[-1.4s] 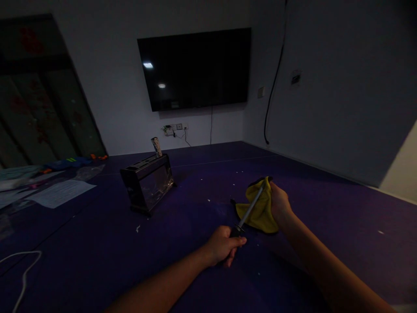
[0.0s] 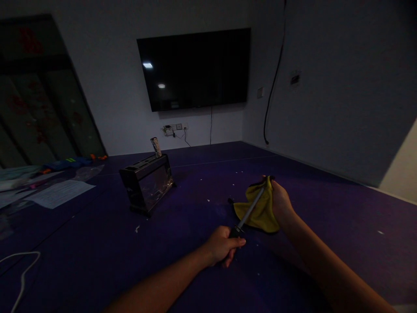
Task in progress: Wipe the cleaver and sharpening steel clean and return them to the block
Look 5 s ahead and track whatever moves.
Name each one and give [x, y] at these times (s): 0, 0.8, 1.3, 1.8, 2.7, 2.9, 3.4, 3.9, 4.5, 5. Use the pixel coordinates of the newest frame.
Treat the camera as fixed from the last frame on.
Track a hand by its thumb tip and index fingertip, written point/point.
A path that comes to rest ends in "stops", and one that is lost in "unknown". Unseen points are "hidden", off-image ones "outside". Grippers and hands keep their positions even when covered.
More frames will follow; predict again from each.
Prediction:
sharpening steel with black handle: [245, 217] [245, 217] [245, 215] [239, 213] [227, 209] [225, 209] [212, 204] [94, 131] [101, 154] [102, 149]
yellow cleaning cloth: [258, 210] [258, 210] [257, 211] [249, 217] [240, 224] [240, 227] [241, 231] [240, 227] stops
left hand: [246, 242]/[239, 249] [246, 242]/[239, 248] [246, 242]/[239, 248] [244, 239]/[238, 245] [237, 231]/[233, 241] [234, 228]/[231, 236] [220, 213]/[221, 225] [96, 148]/[82, 157] [78, 157]/[77, 155] [80, 142]/[81, 146]
right hand: [265, 179]/[263, 180] [264, 179]/[260, 181] [260, 179]/[257, 182] [249, 183]/[244, 190] [230, 200]/[228, 206] [227, 206]/[224, 212] [223, 214]/[224, 219] [222, 211]/[226, 218] stops

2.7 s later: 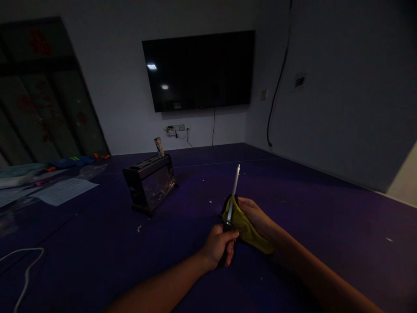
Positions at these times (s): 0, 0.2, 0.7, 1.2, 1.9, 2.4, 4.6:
sharpening steel with black handle: [230, 211] [227, 211] [215, 206] [100, 131] [106, 153] [107, 148] [144, 143]
left hand: [239, 234]/[235, 244] [236, 231]/[233, 239] [222, 216]/[224, 227] [102, 147]/[87, 156] [83, 156]/[83, 154] [86, 141]/[86, 145] unknown
right hand: [232, 203]/[230, 208] [229, 208]/[227, 214] [226, 217]/[226, 221] [224, 214]/[228, 220] [224, 214]/[230, 221] [223, 214]/[229, 220] [233, 214]/[221, 200]

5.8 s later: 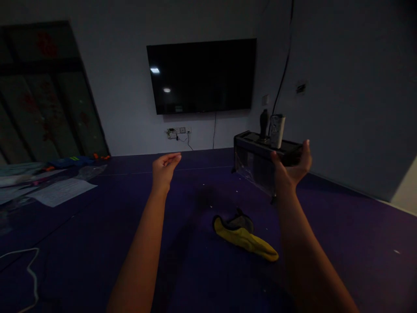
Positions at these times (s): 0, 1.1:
sharpening steel with black handle: [264, 127] [280, 146]
black knife block: [266, 165] [276, 180]
left hand: [182, 156]/[179, 152] [170, 158]/[171, 159]
right hand: [272, 154]/[309, 143] [278, 163]/[321, 161]

